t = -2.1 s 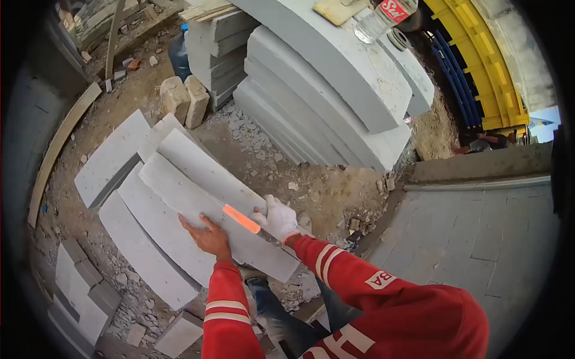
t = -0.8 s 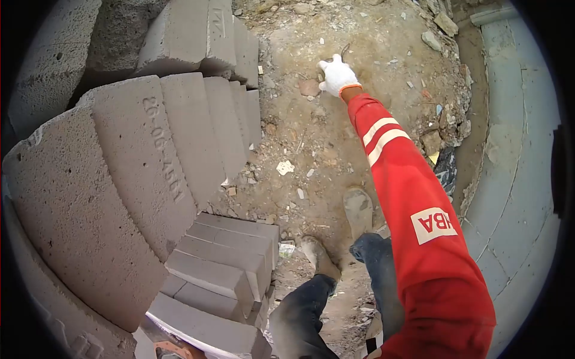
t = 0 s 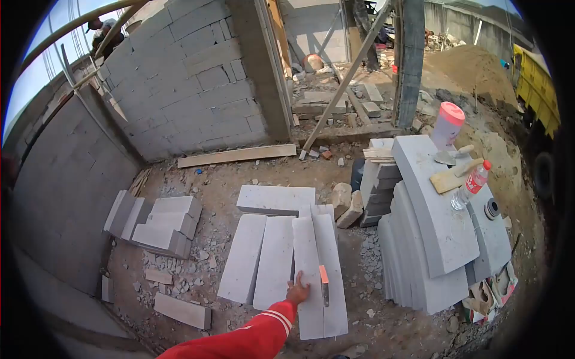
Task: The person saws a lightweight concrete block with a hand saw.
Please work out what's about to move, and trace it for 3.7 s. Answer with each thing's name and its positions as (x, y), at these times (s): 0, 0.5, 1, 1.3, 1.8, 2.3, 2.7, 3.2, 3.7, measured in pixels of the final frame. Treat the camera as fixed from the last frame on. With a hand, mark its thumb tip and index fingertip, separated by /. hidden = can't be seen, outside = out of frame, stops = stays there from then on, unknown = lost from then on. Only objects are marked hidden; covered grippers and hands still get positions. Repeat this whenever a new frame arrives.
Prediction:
tape measure with black strap: (378, 344) (312, 358) (266, 327) (218, 272) (222, 242) (223, 83) (185, 17) (169, 2) (169, 2)

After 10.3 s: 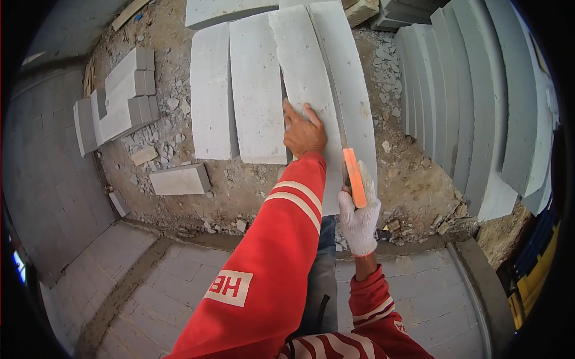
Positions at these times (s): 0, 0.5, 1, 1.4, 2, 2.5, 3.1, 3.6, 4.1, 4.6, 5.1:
hand saw with orange handle: (344, 142) (350, 166) (349, 171) (350, 189) (345, 161) (348, 181) (347, 209) (346, 197) (350, 199) stops
right hand: (340, 192)/(358, 165) (345, 203)/(359, 182) (346, 208)/(357, 187) (347, 226)/(359, 208) (342, 214)/(353, 195) (343, 226)/(355, 208) (342, 257)/(355, 240) (346, 242)/(356, 226) (350, 245)/(359, 228) (348, 245)/(358, 228) (348, 240)/(360, 224)

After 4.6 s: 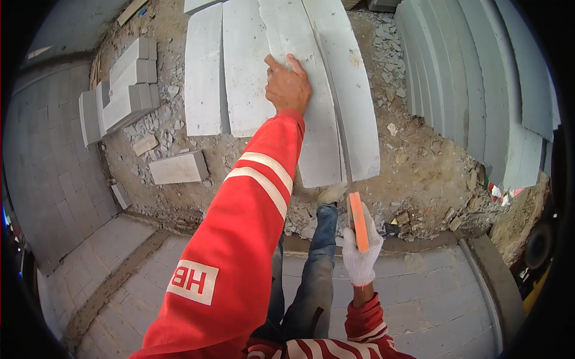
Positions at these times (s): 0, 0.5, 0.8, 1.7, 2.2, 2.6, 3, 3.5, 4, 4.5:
hand saw with orange handle: (349, 176) (350, 170) (343, 140) (351, 173) (333, 71) (305, 9) (322, 52) (325, 53) (327, 68) (327, 59)
right hand: (346, 223)/(358, 202) (346, 216)/(359, 194) (339, 194)/(353, 172) (344, 227)/(360, 204) (332, 130)/(349, 101) (311, 53)/(326, 37) (325, 105)/(338, 80) (325, 104)/(337, 81) (327, 118)/(342, 87) (329, 104)/(340, 79)

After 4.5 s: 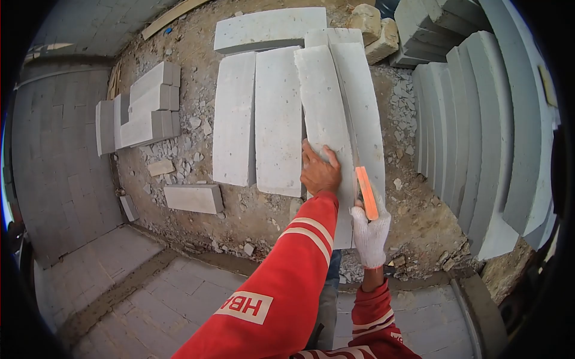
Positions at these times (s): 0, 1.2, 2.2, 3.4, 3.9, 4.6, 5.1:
hand saw with orange handle: (357, 158) (349, 115) (354, 158) (360, 198) (354, 186) (359, 233) (360, 228)
right hand: (353, 200)/(364, 177) (348, 163)/(357, 144) (349, 206)/(362, 182) (352, 248)/(366, 227) (346, 236)/(360, 214) (351, 267)/(363, 248) (349, 268)/(364, 249)

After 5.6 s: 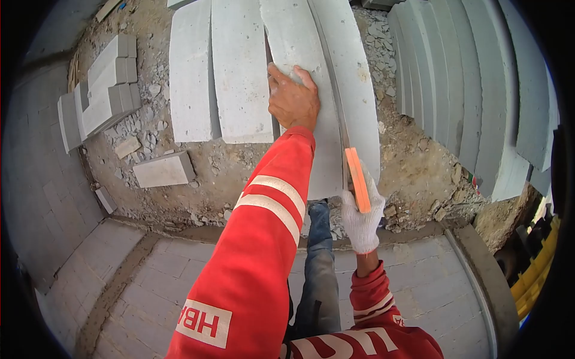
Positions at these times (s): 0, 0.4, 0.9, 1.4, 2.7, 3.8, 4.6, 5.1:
hand saw with orange handle: (346, 138) (351, 176) (351, 166) (351, 154) (342, 114) (316, 15) (344, 125) (343, 101)
right hand: (345, 201)/(358, 172) (344, 220)/(358, 195) (345, 205)/(358, 178) (345, 204)/(359, 175) (341, 168)/(353, 140) (323, 62)/(333, 44) (344, 177)/(356, 148) (346, 159)/(356, 130)

